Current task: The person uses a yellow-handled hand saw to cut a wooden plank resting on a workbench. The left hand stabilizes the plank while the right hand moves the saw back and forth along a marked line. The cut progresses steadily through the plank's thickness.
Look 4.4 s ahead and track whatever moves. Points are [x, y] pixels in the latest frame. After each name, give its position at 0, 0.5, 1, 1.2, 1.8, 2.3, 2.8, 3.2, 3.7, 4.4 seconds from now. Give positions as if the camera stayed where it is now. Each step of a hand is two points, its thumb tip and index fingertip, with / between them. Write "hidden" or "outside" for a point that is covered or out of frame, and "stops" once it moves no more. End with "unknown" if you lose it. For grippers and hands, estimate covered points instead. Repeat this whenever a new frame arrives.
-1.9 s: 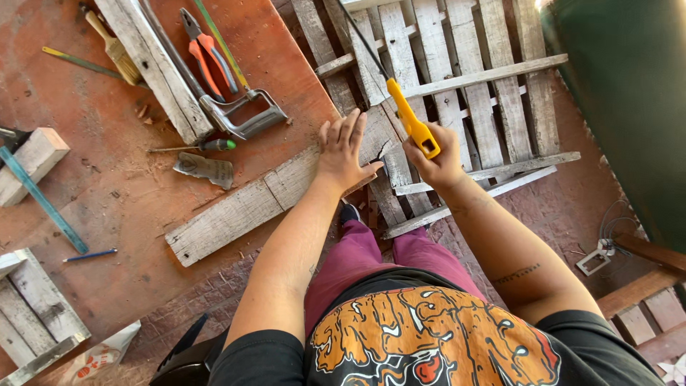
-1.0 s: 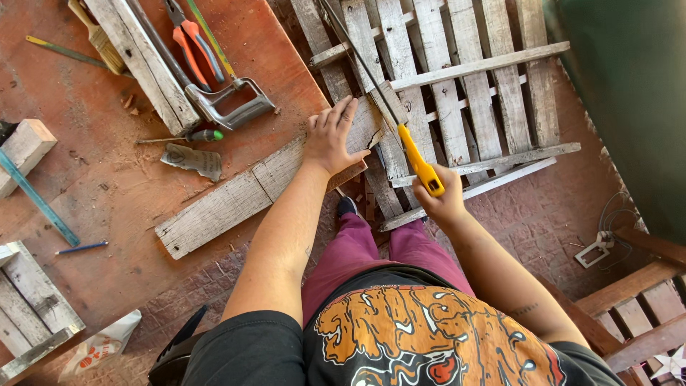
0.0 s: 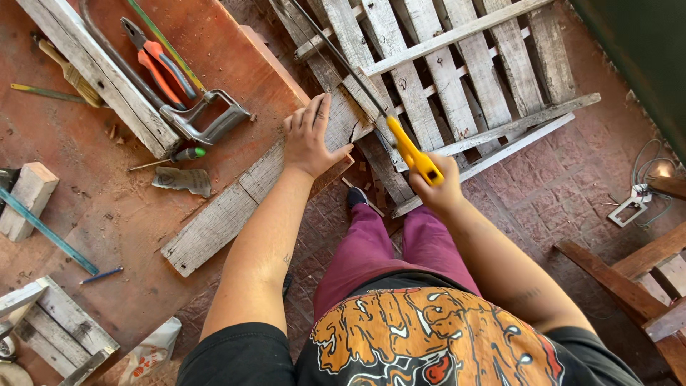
yellow-handled hacksaw: [390, 120] [401, 128] [390, 123] [404, 142] [421, 150] [432, 162] [440, 159] [437, 157] [394, 110] [376, 109]
left hand: [352, 148]/[328, 95] [353, 149]/[327, 96] [349, 146]/[328, 95] [350, 146]/[328, 94] [350, 135]/[334, 92] [354, 161]/[354, 124] [355, 158]/[355, 123] [357, 149]/[349, 110] stops
right hand: [411, 175]/[414, 179] [420, 183]/[425, 188] [411, 175]/[413, 177] [418, 196]/[423, 194] [448, 203]/[454, 206] [450, 211]/[456, 216] [451, 210]/[454, 216] [453, 211]/[456, 216] [415, 164]/[420, 169] [402, 163]/[408, 163]

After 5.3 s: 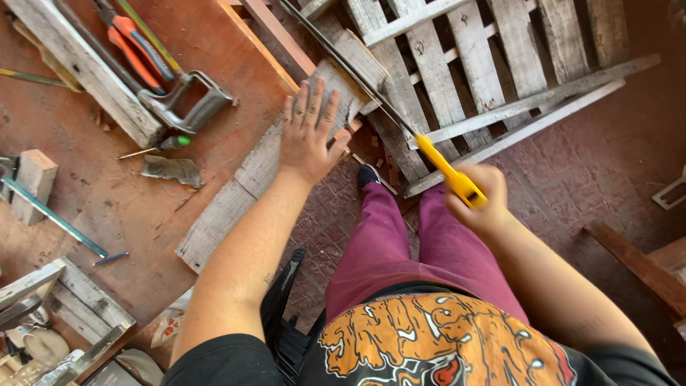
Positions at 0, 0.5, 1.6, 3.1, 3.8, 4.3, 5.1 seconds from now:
yellow-handled hacksaw: [420, 138] [441, 163] [437, 163] [408, 103] [441, 129] [406, 83] [378, 75]
flat weathered plank with marked line: [273, 150] [277, 152] [269, 162] [267, 178] [262, 177] [250, 170] [257, 174]
left hand: [352, 135]/[338, 91] [352, 139]/[337, 93] [349, 131]/[339, 94] [351, 131]/[346, 95] [351, 131]/[349, 95] [358, 146]/[364, 115] [371, 131]/[330, 71]
right hand: [440, 192]/[445, 189] [460, 214]/[464, 209] [462, 217]/[462, 211] [435, 165]/[444, 170] [458, 192]/[465, 204] [418, 158]/[426, 174] [405, 154]/[412, 166]

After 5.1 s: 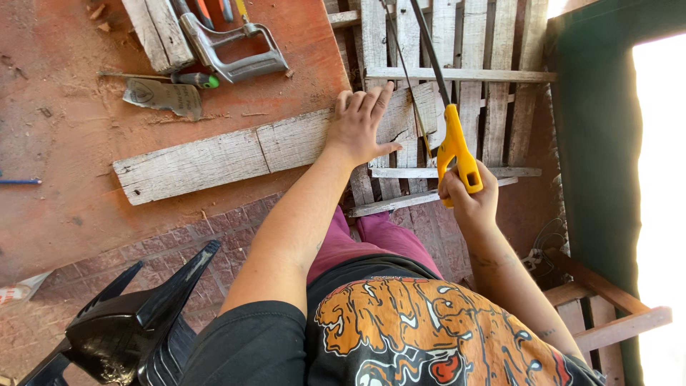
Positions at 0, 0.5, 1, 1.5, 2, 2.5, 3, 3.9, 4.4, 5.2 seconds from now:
yellow-handled hacksaw: [450, 108] [454, 110] [449, 80] [429, 49] [408, 72] [427, 113] [404, 52] [405, 74] [411, 82] [430, 133]
flat weathered plank with marked line: [279, 145] [276, 143] [275, 144] [275, 145] [263, 155] [263, 156] [265, 155] [258, 157] [261, 156] [268, 156]
left hand: [402, 147]/[389, 85] [403, 119]/[385, 96] [398, 107]/[383, 99] [397, 105]/[381, 99] [374, 110]/[372, 84] [383, 115]/[365, 104] [382, 112]/[365, 102] [380, 115]/[363, 101] [380, 113]/[363, 99] [380, 109]/[362, 94]
right hand: [446, 174]/[447, 185] [453, 180]/[457, 185] [458, 149]/[457, 161] [432, 116]/[432, 124] [412, 145]/[414, 152] [431, 182]/[434, 185] [408, 118]/[408, 126] [408, 143]/[406, 148] [414, 150]/[413, 159] [431, 196]/[433, 203]

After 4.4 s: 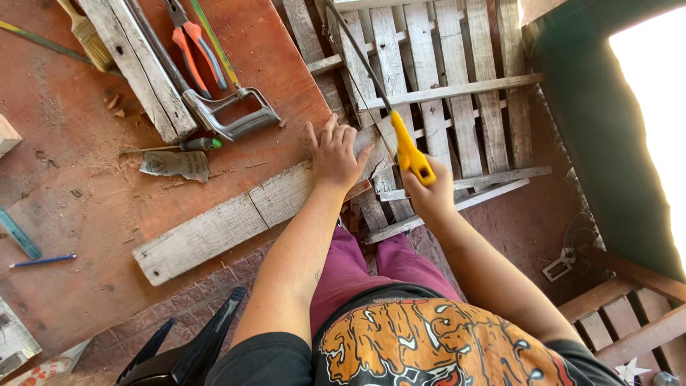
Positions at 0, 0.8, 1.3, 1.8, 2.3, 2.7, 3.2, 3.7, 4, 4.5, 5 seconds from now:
yellow-handled hacksaw: [393, 115] [421, 157] [430, 171] [427, 175] [423, 178] [427, 174] [431, 178] [436, 173] [417, 144] [426, 153] [427, 150]
flat weathered plank with marked line: [269, 202] [276, 201] [280, 200] [279, 201] [284, 196] [285, 194] [279, 197] [276, 205] stops
right hand: [408, 175]/[409, 183] [433, 215]/[436, 222] [440, 222]/[442, 232] [439, 228]/[445, 235] [439, 235]/[442, 235] [443, 231]/[444, 228] [447, 235]/[447, 236] [449, 228]/[455, 237] [433, 197]/[437, 208] [442, 208]/[447, 222] [443, 208]/[447, 217]

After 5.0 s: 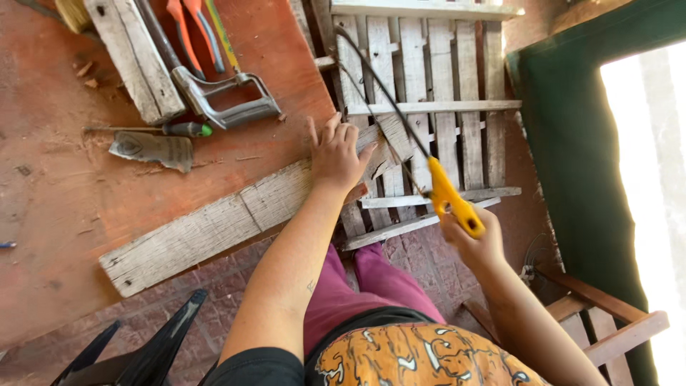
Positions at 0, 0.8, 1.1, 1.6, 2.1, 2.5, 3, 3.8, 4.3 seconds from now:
yellow-handled hacksaw: [432, 161] [392, 111] [425, 157] [417, 144] [416, 150] [432, 174] [421, 155] [437, 196] [440, 193]
right hand: [444, 221]/[448, 231] [404, 169]/[407, 181] [436, 213]/[439, 225] [427, 204]/[430, 213] [428, 210]/[433, 216] [443, 232]/[446, 243] [431, 217]/[437, 222] [439, 250]/[444, 262] [443, 249]/[445, 261]

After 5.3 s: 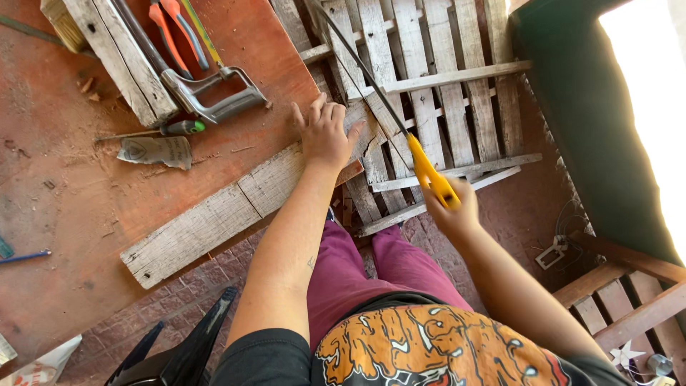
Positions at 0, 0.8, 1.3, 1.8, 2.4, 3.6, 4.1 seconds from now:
yellow-handled hacksaw: [412, 138] [428, 160] [411, 134] [387, 110] [408, 146] [374, 73] [393, 94]
right hand: [424, 195]/[433, 203] [438, 214]/[440, 219] [425, 190]/[427, 194] [406, 164]/[407, 172] [424, 197]/[430, 202] [390, 131]/[391, 131] [405, 152]/[410, 164]

